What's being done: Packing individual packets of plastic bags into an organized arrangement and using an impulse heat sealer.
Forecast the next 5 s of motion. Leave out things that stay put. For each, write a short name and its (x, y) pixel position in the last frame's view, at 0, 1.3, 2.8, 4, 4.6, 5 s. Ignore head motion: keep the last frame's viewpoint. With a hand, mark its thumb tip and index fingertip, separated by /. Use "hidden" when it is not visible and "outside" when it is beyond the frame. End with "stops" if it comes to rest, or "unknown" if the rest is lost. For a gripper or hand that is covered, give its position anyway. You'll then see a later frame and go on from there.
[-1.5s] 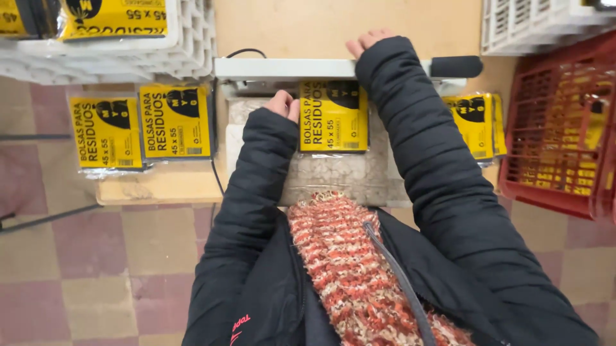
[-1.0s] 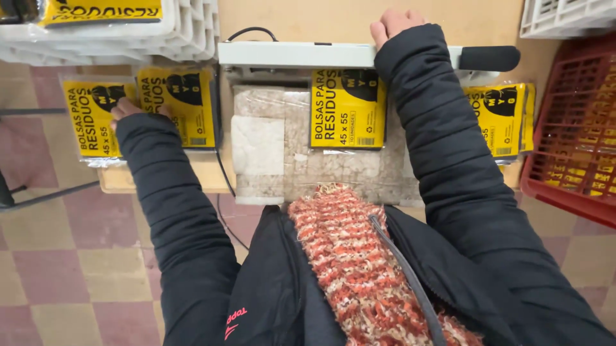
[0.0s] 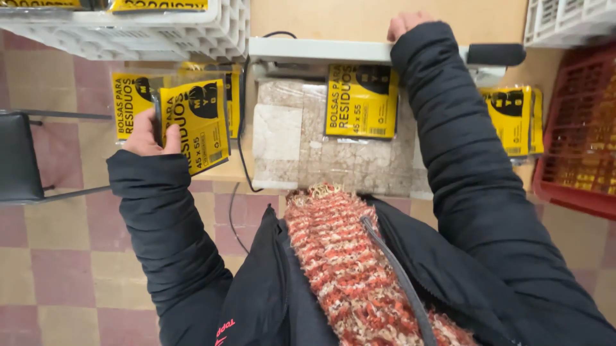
heat sealer lever with black handle: (385, 53) (398, 36) (400, 35) (373, 47) (381, 40) (403, 27)
yellow packet of trash bags: (194, 126) (388, 128) (366, 92) stops
yellow packet of trash bags: hidden (205, 101) (205, 101) (201, 102) (184, 108) (215, 114)
left hand: (171, 126)/(159, 111) (355, 122)/(352, 115) (326, 76)/(323, 74) (194, 93)/(165, 79) (170, 107)/(159, 98) (195, 118)/(187, 112)
right hand: (392, 28)/(394, 34) (418, 125)/(414, 99) (384, 0)/(401, 6) (371, 29)/(390, 34) outside/(410, 7) (381, 88)/(400, 70)

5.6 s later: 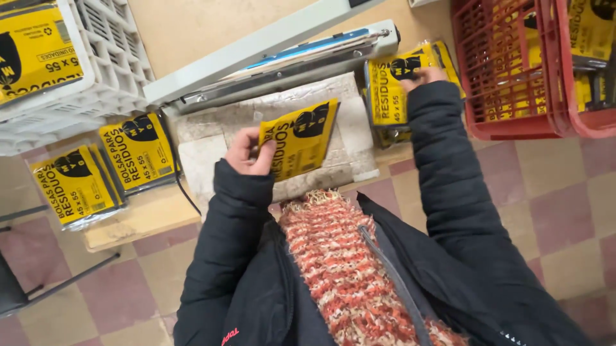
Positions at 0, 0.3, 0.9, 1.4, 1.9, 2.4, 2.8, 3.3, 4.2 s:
heat sealer lever with black handle: (274, 37) (274, 37) (274, 37) (278, 63) (263, 56) (261, 53) (267, 50) (264, 34) (264, 34)
yellow packet of trash bags: (297, 139) (285, 124) (274, 106) (267, 104) (267, 104) (267, 104) (267, 104) (264, 99) (396, 78)
yellow packet of trash bags: (138, 151) (138, 151) (138, 151) (138, 151) (148, 157) (143, 149) (79, 167) (105, 171) (279, 140)
left hand: (271, 141)/(268, 135) (252, 114)/(249, 114) (243, 98)/(228, 99) (193, 133)/(183, 141) (141, 155)/(97, 151) (123, 148)/(103, 142) (63, 177)/(44, 170) (91, 180)/(83, 181) (240, 140)/(243, 135)
right hand: (391, 87)/(404, 72) (306, 95)/(310, 83) (269, 57)/(281, 54) (277, 36)/(284, 37) (269, 33)/(276, 34) (266, 27)/(275, 27) (274, 12)/(282, 17) (308, 71)/(317, 67) (315, 114)/(307, 111)

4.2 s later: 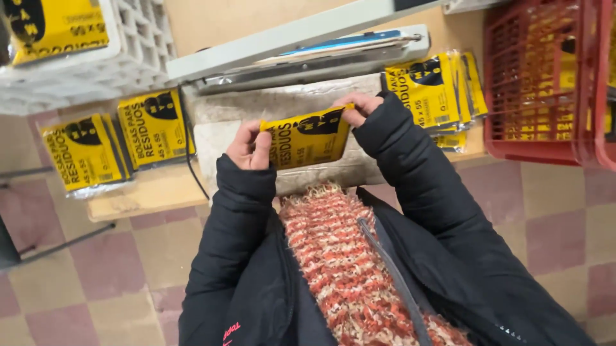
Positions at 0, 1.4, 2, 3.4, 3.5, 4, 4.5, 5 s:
heat sealer lever with black handle: (308, 31) (308, 31) (306, 47) (313, 41) (315, 16) stops
yellow packet of trash bags: (305, 137) (298, 92) (298, 94) (298, 94) (298, 94) (314, 93) (413, 74) (413, 74)
yellow packet of trash bags: (154, 128) (154, 128) (154, 128) (136, 166) (134, 166) (194, 141) (307, 126) (298, 99)
left hand: (268, 133)/(270, 128) (264, 76)/(254, 74) (172, 122)/(162, 125) (124, 171)/(112, 172) (125, 172)/(112, 173) (182, 143)/(173, 143) (275, 120)/(274, 115) (258, 79)/(257, 79)
right hand: (344, 115)/(336, 110) (292, 17)/(302, 19) (303, 22)/(315, 20) (315, 16)/(321, 11) (319, 37)/(325, 33) (376, 84)/(390, 65) (345, 110)/(340, 90) (325, 57)/(333, 57)

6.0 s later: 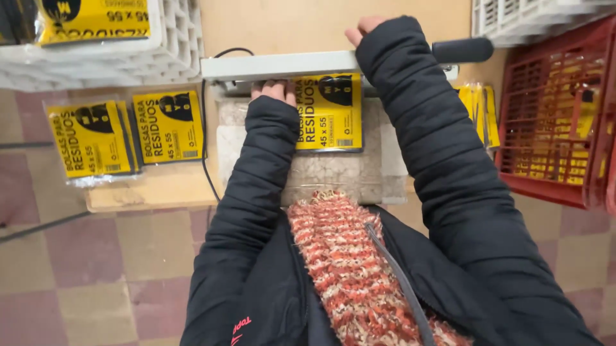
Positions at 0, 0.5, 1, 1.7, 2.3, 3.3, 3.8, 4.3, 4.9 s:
heat sealer lever with black handle: (346, 62) (345, 66) (349, 66) (341, 50) (356, 44) (356, 44) (356, 44) (346, 60) (341, 66)
yellow packet of trash bags: (327, 112) (320, 108) (320, 108) (320, 108) (321, 115) (444, 117) stops
yellow packet of trash bags: (168, 127) (168, 127) (168, 127) (176, 120) (161, 144) (326, 125) (328, 112) stops
left hand: (291, 86)/(287, 82) (141, 136)/(118, 132) (128, 141)/(117, 137) (167, 119)/(126, 109) (152, 149)/(136, 144) (296, 97)/(293, 99) (291, 82)/(286, 86) (257, 105)/(252, 109) (97, 142)/(66, 142)
right hand: (348, 31)/(363, 33) (354, 45)/(365, 49) (354, 43)/(366, 49) (352, 27)/(360, 27) (341, 111)/(356, 103) (350, 90)/(356, 87) (358, 80)/(368, 82) (348, 37)/(350, 35) (354, 51)/(358, 53)

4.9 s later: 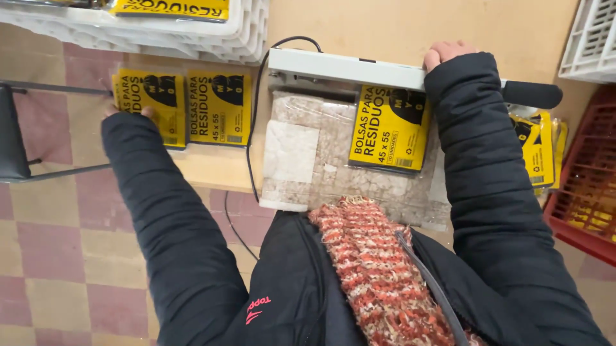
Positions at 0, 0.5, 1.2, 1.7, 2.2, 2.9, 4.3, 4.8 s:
heat sealer lever with black handle: (412, 77) (411, 74) (445, 77) stops
yellow packet of trash bags: (390, 127) (390, 127) (384, 124) (419, 146) (487, 144) (470, 150) (486, 160) (477, 166)
yellow packet of trash bags: (150, 110) (176, 110) (289, 157) (330, 147) stops
thick stack of yellow packets: hidden hidden hidden (521, 159) (499, 152) (501, 159) (510, 164) (506, 169)
left hand: (148, 112)/(119, 109) (159, 113)/(145, 105) (271, 160)/(267, 149) (312, 141)/(303, 123) (477, 170)/(465, 136) (464, 142)/(452, 110) (473, 157)/(457, 136) (479, 157)/(479, 143)
right hand: (431, 63)/(434, 66) (431, 53)/(433, 56) (414, 130)/(430, 130) (448, 150)/(462, 153) (515, 137)/(548, 132) (501, 166)/(532, 149) (504, 161)/(532, 153) (491, 171)/(509, 157)

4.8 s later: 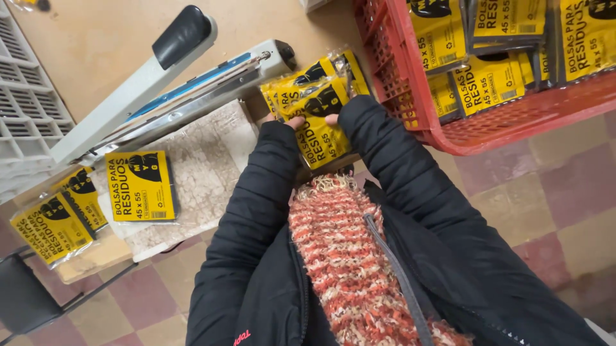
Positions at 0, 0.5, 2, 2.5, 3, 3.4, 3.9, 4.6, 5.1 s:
thick stack of yellow packets: (315, 117) (313, 120) (455, 75) (462, 101) stops
small bunch of yellow packets: hidden (333, 82) (334, 97) (330, 108) (330, 105) (314, 105) (250, 161) (213, 151) (221, 155)
left hand: (301, 118)/(297, 105) (299, 121)/(307, 104) (284, 84)/(271, 80) (318, 128)/(297, 124) (320, 107)/(308, 95) (315, 141)/(294, 119) (224, 205)/(212, 184) (205, 181)/(163, 172) (216, 184)/(177, 173)
right hand: (329, 120)/(345, 97) (360, 102)/(337, 99) (464, 88)/(452, 76) (491, 52)/(509, 54) (475, 42)/(477, 40) (418, 92)/(418, 33) (283, 161)/(268, 142) (242, 167)/(232, 144) (237, 178)/(219, 139)

